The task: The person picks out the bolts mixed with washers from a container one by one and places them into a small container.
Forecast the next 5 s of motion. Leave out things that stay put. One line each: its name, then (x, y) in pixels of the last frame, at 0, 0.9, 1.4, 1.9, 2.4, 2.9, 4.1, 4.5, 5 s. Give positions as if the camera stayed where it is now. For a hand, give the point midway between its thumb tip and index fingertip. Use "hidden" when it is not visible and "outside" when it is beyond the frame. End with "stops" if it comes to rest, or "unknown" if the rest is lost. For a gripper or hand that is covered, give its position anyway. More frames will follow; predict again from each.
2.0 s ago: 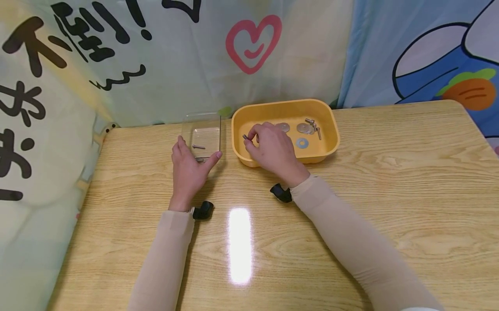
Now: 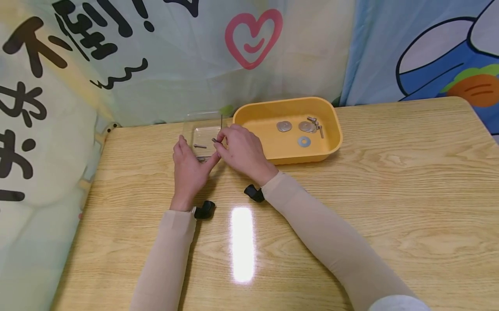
silver bolt: (215, 141) (213, 142) (201, 149) (201, 149) (201, 149) (201, 149) hidden hidden hidden
right hand: (237, 145) (234, 145) (237, 145) (243, 144) (253, 139) (266, 133) (301, 104) (308, 100) (313, 98)

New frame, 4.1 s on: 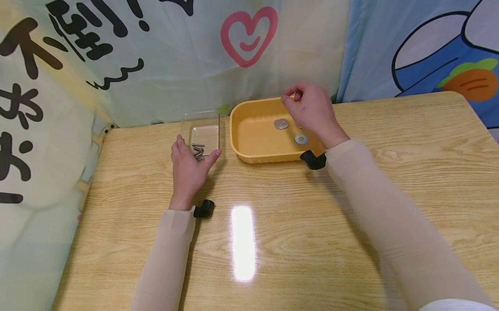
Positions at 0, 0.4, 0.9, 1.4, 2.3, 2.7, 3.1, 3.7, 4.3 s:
right hand: (298, 102) (304, 97) (310, 95) (314, 104) (316, 122) (316, 129) (318, 126) (315, 126) (315, 129)

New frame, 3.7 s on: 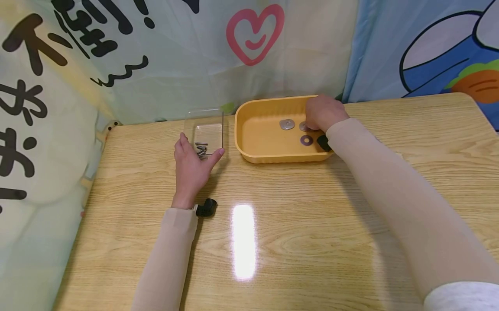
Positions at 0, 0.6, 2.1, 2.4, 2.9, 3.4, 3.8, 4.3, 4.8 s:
silver bolt: hidden hidden hidden (276, 115) (266, 119) (253, 123) (246, 127) (234, 132) (225, 135)
right hand: (319, 126) (320, 129) (298, 120) (293, 120) (283, 124) (271, 128) (263, 132) (253, 135) (244, 138)

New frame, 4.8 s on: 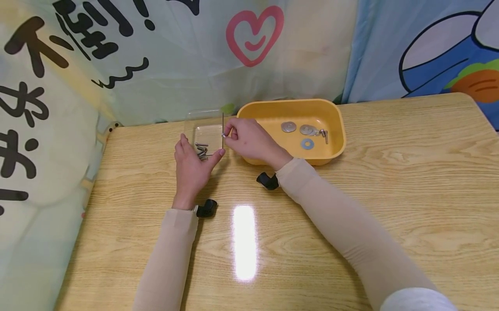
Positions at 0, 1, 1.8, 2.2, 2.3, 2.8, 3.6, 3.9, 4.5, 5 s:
silver bolt: (225, 136) (216, 139) (217, 143) (215, 146) stops
right hand: (244, 138) (235, 140) (235, 143) (236, 143) (236, 143) (243, 138) (269, 136) (281, 136) (306, 134) (321, 130)

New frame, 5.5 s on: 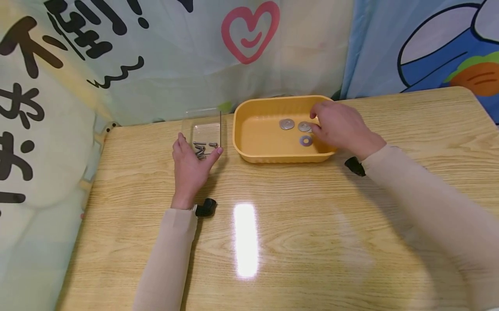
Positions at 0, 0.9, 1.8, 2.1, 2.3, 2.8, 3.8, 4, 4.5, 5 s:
short silver bolt: hidden hidden hidden hidden hidden hidden (303, 126) (299, 125) (290, 125) (280, 128)
right hand: (325, 124) (330, 127) (333, 127) (333, 125) (333, 124) (331, 122) (316, 127) (313, 128) (305, 129) (294, 131)

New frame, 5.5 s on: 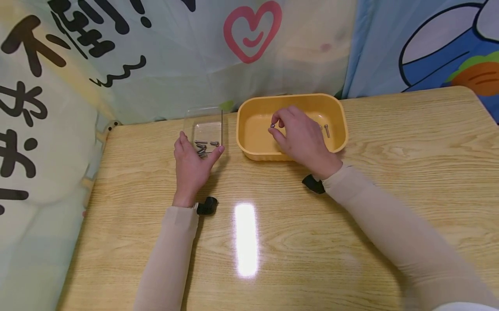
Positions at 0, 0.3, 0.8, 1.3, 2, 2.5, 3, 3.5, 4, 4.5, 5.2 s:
short silver bolt: (273, 126) (266, 127) (255, 129) (242, 129) (230, 134) (222, 135) (217, 137) (215, 138) hidden hidden (217, 138)
right hand: (287, 130) (281, 131) (270, 133) (258, 134) (247, 138) (239, 139) (233, 140) (233, 142) (233, 144) (235, 142) (248, 139)

